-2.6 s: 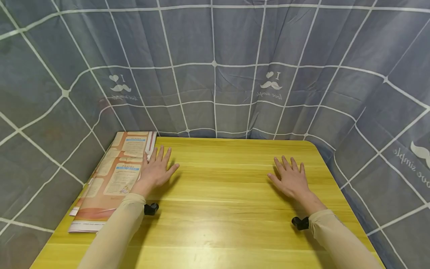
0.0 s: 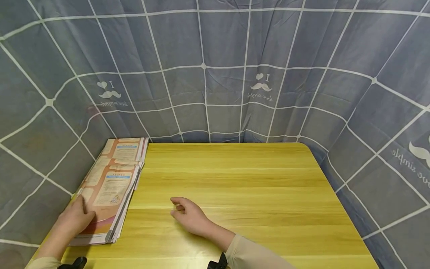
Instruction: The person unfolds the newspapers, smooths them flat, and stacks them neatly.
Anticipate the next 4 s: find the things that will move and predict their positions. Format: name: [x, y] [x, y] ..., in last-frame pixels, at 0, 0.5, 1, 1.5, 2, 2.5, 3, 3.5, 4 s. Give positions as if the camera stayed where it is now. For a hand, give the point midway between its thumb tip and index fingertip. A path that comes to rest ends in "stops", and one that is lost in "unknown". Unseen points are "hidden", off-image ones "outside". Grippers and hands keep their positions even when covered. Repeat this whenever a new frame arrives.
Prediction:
newspaper with orange back page and red masthead: [106, 200] [113, 198] [121, 196] [155, 184] [189, 180] [209, 180] [219, 182] [220, 185] [224, 192]
right hand: [168, 206] [163, 207] [167, 203] [186, 184] [210, 174] [231, 173] [240, 174] [241, 180] [244, 186]

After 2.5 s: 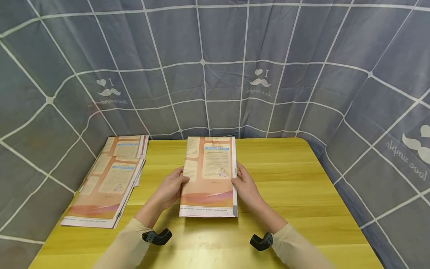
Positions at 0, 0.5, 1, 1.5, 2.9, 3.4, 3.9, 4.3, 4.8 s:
newspaper with orange back page and red masthead: [210, 176] [219, 177] [221, 181] [224, 188] [229, 192] stops
left hand: [187, 172] [197, 174] [198, 176] [200, 185] [205, 186] stops
right hand: [231, 169] [240, 170] [241, 175] [245, 181] [247, 185] stops

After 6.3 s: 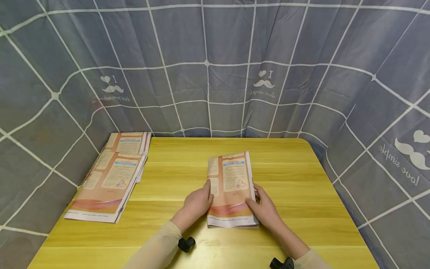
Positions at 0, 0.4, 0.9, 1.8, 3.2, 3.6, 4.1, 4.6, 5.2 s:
newspaper with orange back page and red masthead: [230, 189] [232, 188] [231, 188] [224, 187] [206, 189] [206, 190] [208, 190] [212, 191] [218, 192]
left hand: [209, 188] [209, 193] [212, 202] [204, 168] [172, 164] [165, 166] [165, 171] [169, 171] [177, 176]
right hand: [247, 191] [251, 192] [246, 198] [220, 191] [197, 190] [233, 179] [243, 184] [249, 187] [254, 189]

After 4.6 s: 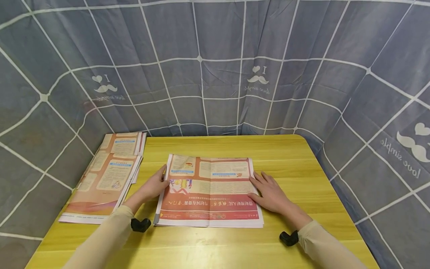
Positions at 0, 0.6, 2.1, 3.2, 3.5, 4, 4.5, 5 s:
newspaper with orange back page and red masthead: [210, 191] [216, 192] [221, 195] [221, 194] [221, 193] [222, 188] [222, 185] [224, 180]
left hand: [166, 172] [174, 177] [180, 186] [178, 190] [179, 184] [178, 171] [179, 160] [179, 152]
right hand: [247, 185] [253, 187] [258, 189] [258, 190] [262, 186] [262, 175] [260, 163] [262, 152]

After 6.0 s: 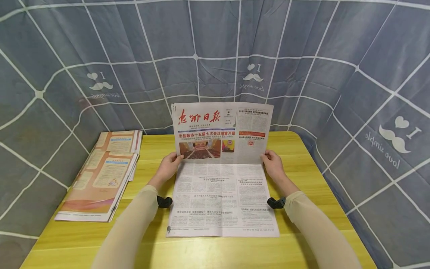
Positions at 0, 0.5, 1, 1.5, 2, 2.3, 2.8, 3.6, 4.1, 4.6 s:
newspaper with orange back page and red masthead: [222, 170] [223, 170] [224, 171] [225, 173] [226, 179] [227, 183] stops
left hand: [181, 154] [180, 155] [180, 158] [181, 161] [182, 160] [183, 157] [184, 160] [187, 162] [230, 181] [234, 185]
right hand: [259, 154] [259, 153] [259, 154] [260, 155] [262, 158] [263, 157] [262, 157] [262, 158] [262, 158] [264, 161]

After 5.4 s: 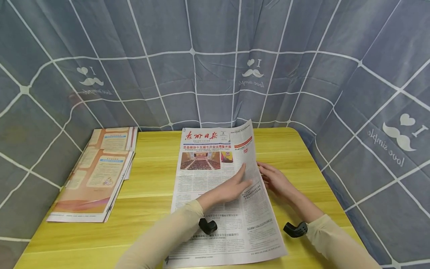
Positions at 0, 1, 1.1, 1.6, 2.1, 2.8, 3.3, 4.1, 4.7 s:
newspaper with orange back page and red masthead: [220, 187] [217, 187] [217, 187] [217, 188] [223, 189] [231, 190] stops
left hand: [246, 171] [248, 174] [247, 174] [242, 171] [235, 169] [215, 160] [197, 156] [167, 155] [144, 158]
right hand: [255, 164] [248, 166] [249, 166] [252, 167] [256, 169] [266, 172] [274, 169] [294, 169] [313, 167]

